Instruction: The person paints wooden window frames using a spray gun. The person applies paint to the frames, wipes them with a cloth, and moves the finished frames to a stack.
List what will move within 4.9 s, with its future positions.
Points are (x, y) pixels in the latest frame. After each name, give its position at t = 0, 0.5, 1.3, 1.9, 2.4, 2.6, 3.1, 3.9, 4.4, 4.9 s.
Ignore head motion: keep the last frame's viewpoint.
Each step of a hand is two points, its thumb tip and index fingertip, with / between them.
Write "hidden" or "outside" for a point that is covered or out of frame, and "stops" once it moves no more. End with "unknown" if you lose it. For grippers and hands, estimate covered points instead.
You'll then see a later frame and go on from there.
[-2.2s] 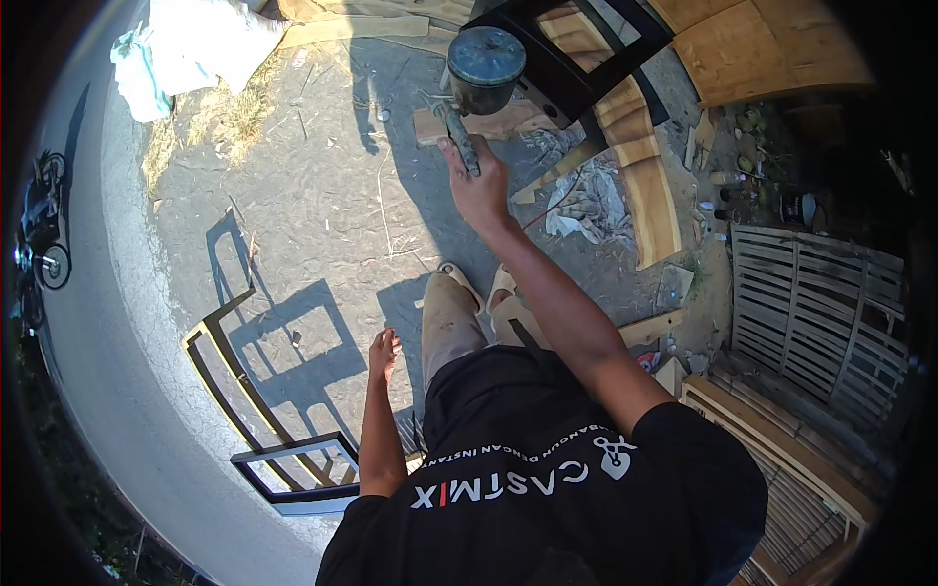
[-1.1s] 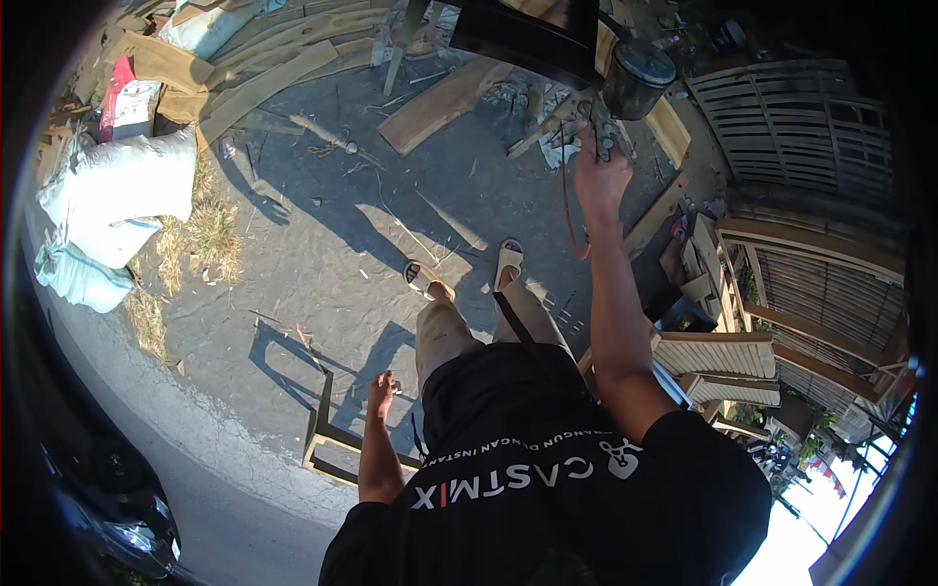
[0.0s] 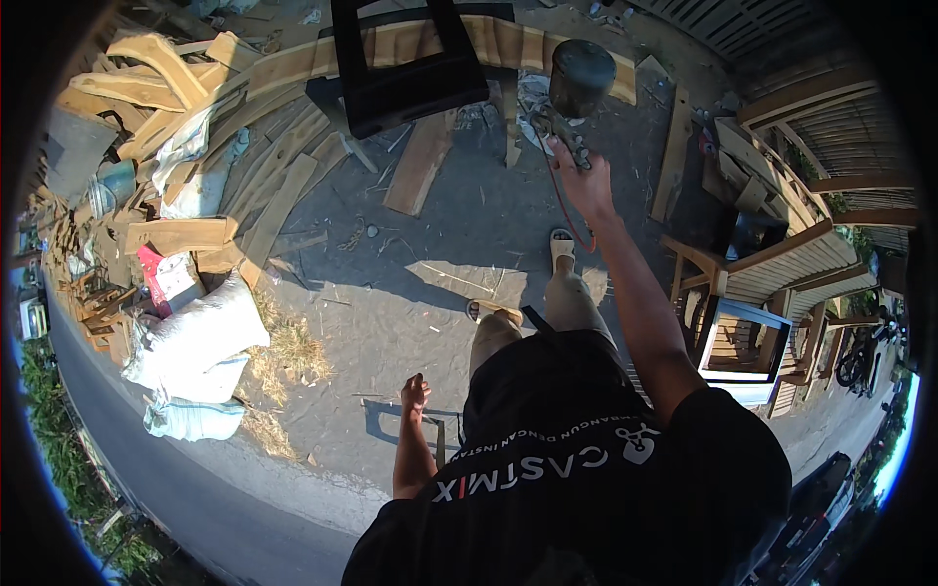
paint spray gun with metal cup: (575, 100) (734, 134) (744, 160) (731, 178) (720, 179) (728, 187) (730, 188) hidden hidden hidden
red air hose: (575, 227) (658, 172) (655, 120) (642, 130) (628, 127) (630, 127) (627, 122) (571, 61) (571, 61) hidden
left hand: (419, 371)/(420, 373) (498, 281)/(492, 290) (629, 113)/(611, 123) (657, 115)/(643, 122) (643, 103)/(626, 110) (632, 104)/(616, 114) (631, 114)/(614, 127) (611, 213)/(612, 226) (432, 175)/(432, 174) (403, 159)/(419, 151)
right hand: (555, 143)/(559, 158) (706, 146)/(699, 144) (731, 149)/(730, 152) (717, 164)/(714, 168) (708, 164)/(706, 173) (714, 173)/(711, 178) (716, 173)/(714, 184) (690, 105)/(689, 115) outside outside/(379, 4)

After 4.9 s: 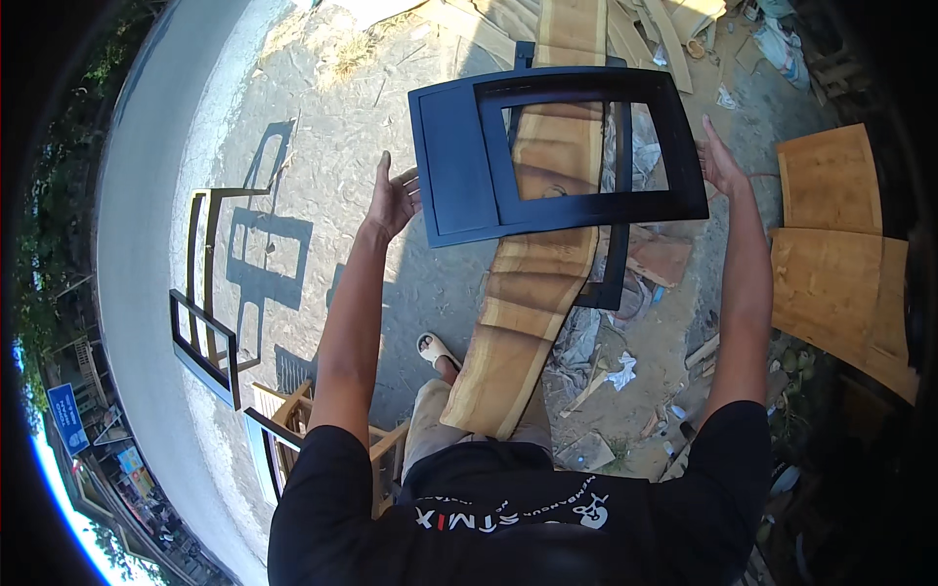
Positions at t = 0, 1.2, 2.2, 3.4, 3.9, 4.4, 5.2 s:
glossy dark wooden window frame: (554, 152) (475, 150) (199, 263) (207, 264) stops
left hand: (386, 153)/(428, 171) (302, 196)/(355, 192) (181, 355)/(202, 334) (229, 296)/(236, 280) (236, 292)/(242, 277) (233, 294)/(236, 280) (252, 262)/(269, 255)
right hand: (702, 116)/(677, 144) (670, 52)/(650, 86) (177, 160)/(209, 162) (174, 273)/(188, 258) (179, 278)/(191, 264) (180, 275)/(192, 259) (185, 194)/(190, 183)

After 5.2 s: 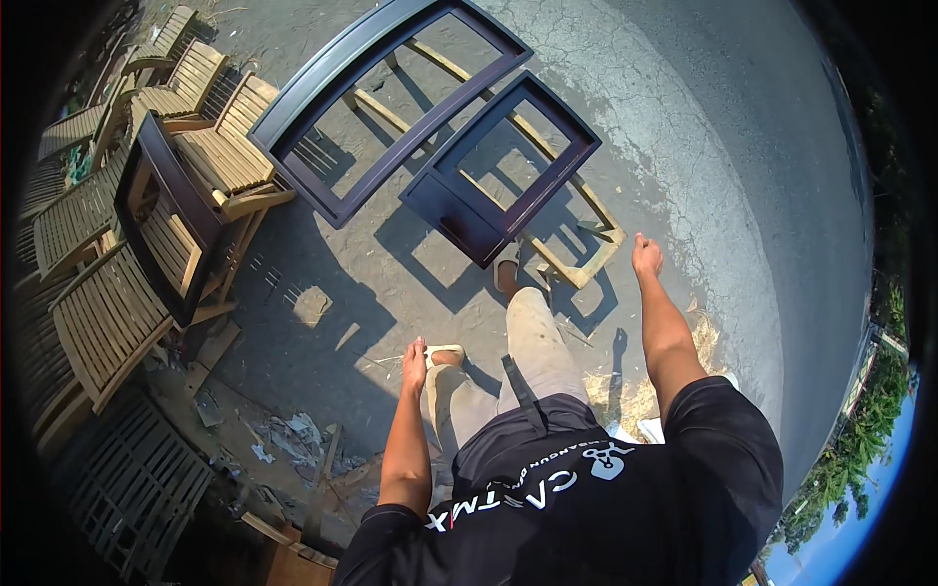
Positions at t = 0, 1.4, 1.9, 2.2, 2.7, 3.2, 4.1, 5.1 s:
dull black wooden window frame: hidden hidden (127, 305) (127, 305) (126, 290) (139, 271) (103, 433) (243, 567)
left hand: (418, 336)/(421, 338) (280, 466)/(291, 464) (201, 481)/(208, 477) (206, 482)/(210, 478) (224, 465)/(229, 465) (216, 460)/(221, 460) (133, 453)/(132, 449) (252, 571)/(265, 570)
right hand: (638, 233)/(642, 244) (223, 340)/(230, 333) (198, 368)/(202, 359) (169, 372)/(176, 362) (147, 310)/(150, 291) (148, 281)/(153, 272) (104, 436)/(110, 429) (209, 554)/(216, 547)

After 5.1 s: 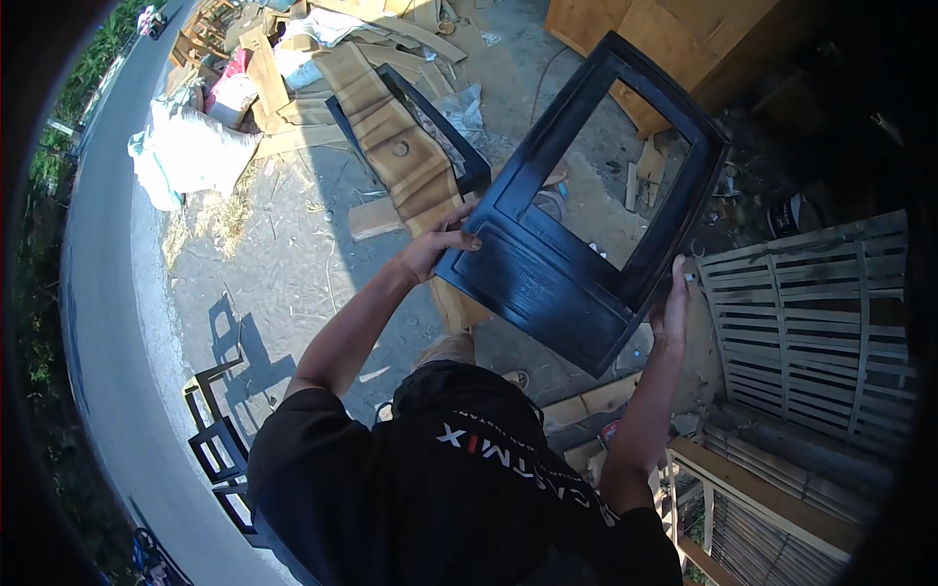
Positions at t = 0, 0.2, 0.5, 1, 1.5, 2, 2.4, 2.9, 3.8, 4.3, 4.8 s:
paint spray gun with metal cup: (612, 473) (612, 473) (612, 473) (612, 473) (612, 473) (612, 473) (612, 473) (610, 478) (684, 451) (725, 460) (736, 460)
dull black wooden window frame: (589, 205) (496, 156) (423, 152) (412, 169) (408, 167) (411, 148) stops
red air hose: (539, 88) (539, 88) (539, 88) (539, 88) (539, 88) (539, 88) (539, 88) (539, 88) (610, 312) (623, 224) (601, 278)
left hand: (477, 245)/(495, 206) (397, 187)/(408, 178) (353, 164)/(347, 180) (342, 169)/(337, 183) (338, 149)/(321, 141) (756, 363)/(751, 378) (785, 467)/(785, 466) (591, 368)/(588, 367) (626, 428)/(631, 425) (666, 430)/(675, 424) (664, 430)/(676, 424)
right hand: (678, 257)/(661, 250) (559, 184)/(558, 187) (454, 176)/(465, 182) (429, 193)/(441, 213) (546, 242)/(542, 263) (642, 375)/(637, 387) (581, 427)/(567, 433) (599, 456)/(585, 464) (662, 439)/(653, 441) (711, 445)/(698, 447) (724, 440)/(711, 441)

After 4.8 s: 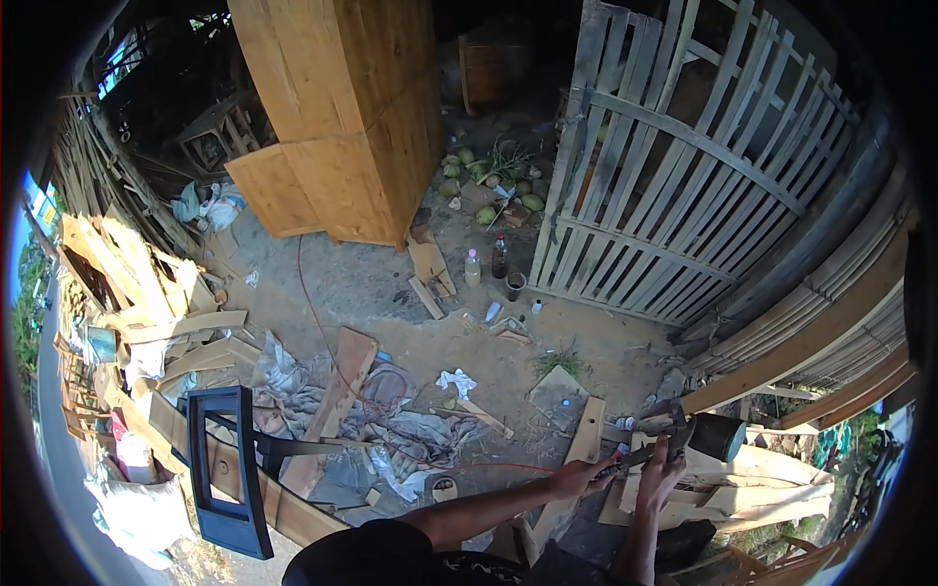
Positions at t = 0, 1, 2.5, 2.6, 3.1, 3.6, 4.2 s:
red air hose: (410, 447) (488, 466) (393, 369) (373, 360) (363, 364) (345, 346) (335, 350)
air blow gun with thin nozzle: hidden hidden (435, 272) (435, 272) (429, 281) (412, 258) (362, 316)
left hand: (605, 483)/(612, 466) (464, 469)/(458, 471) (425, 413)/(424, 412) (420, 407)/(418, 407) (445, 384)/(443, 389) (423, 367)/(417, 372) (395, 390)/(387, 392)
right hand: (665, 437)/(656, 447) (633, 497)/(629, 503) (495, 358)/(503, 356) (456, 324)/(465, 320) (439, 306)/(443, 299) (431, 289)/(434, 280) (389, 347)/(381, 340)

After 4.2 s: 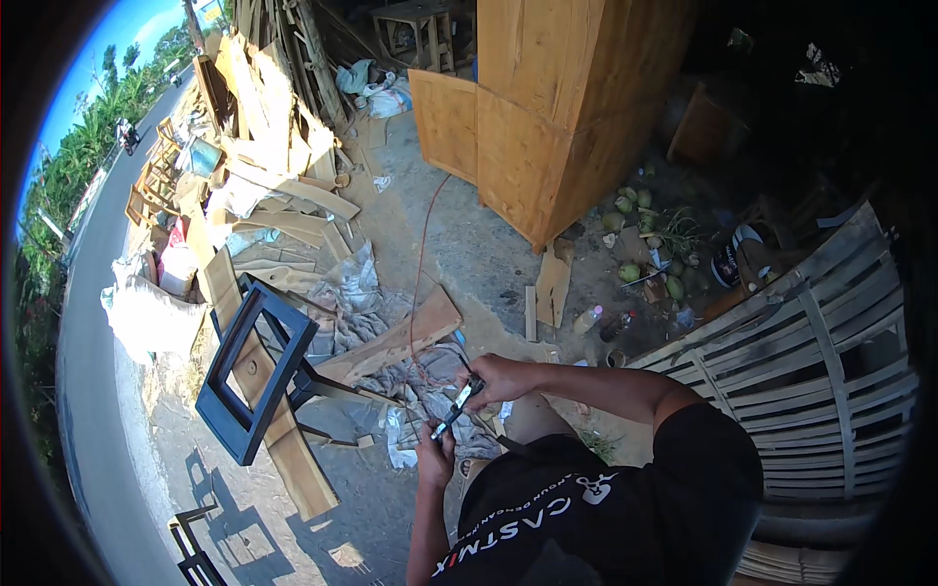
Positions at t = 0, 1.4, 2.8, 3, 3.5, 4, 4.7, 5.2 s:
red air hose: (418, 359) (379, 276) (274, 358) (281, 368) (294, 347) (309, 308) (320, 280) (356, 274)
air blow gun with thin nozzle: (466, 393) (361, 348) (197, 414) (193, 419) (236, 358) (274, 300) (264, 254) (282, 236)
left hand: (448, 431)/(440, 426) (412, 356)/(414, 354) (254, 426)/(239, 442) (252, 435)/(238, 450) (277, 404)/(258, 407) (317, 351)/(305, 342) (325, 336)/(304, 309) (269, 295)/(264, 292)
right hand: (469, 412)/(467, 398) (343, 315)/(337, 337) (212, 417)/(223, 407) (206, 419)/(218, 409) (247, 360)/(258, 345) (280, 302)/(297, 291) (274, 265)/(293, 265) (293, 258)/(308, 267)

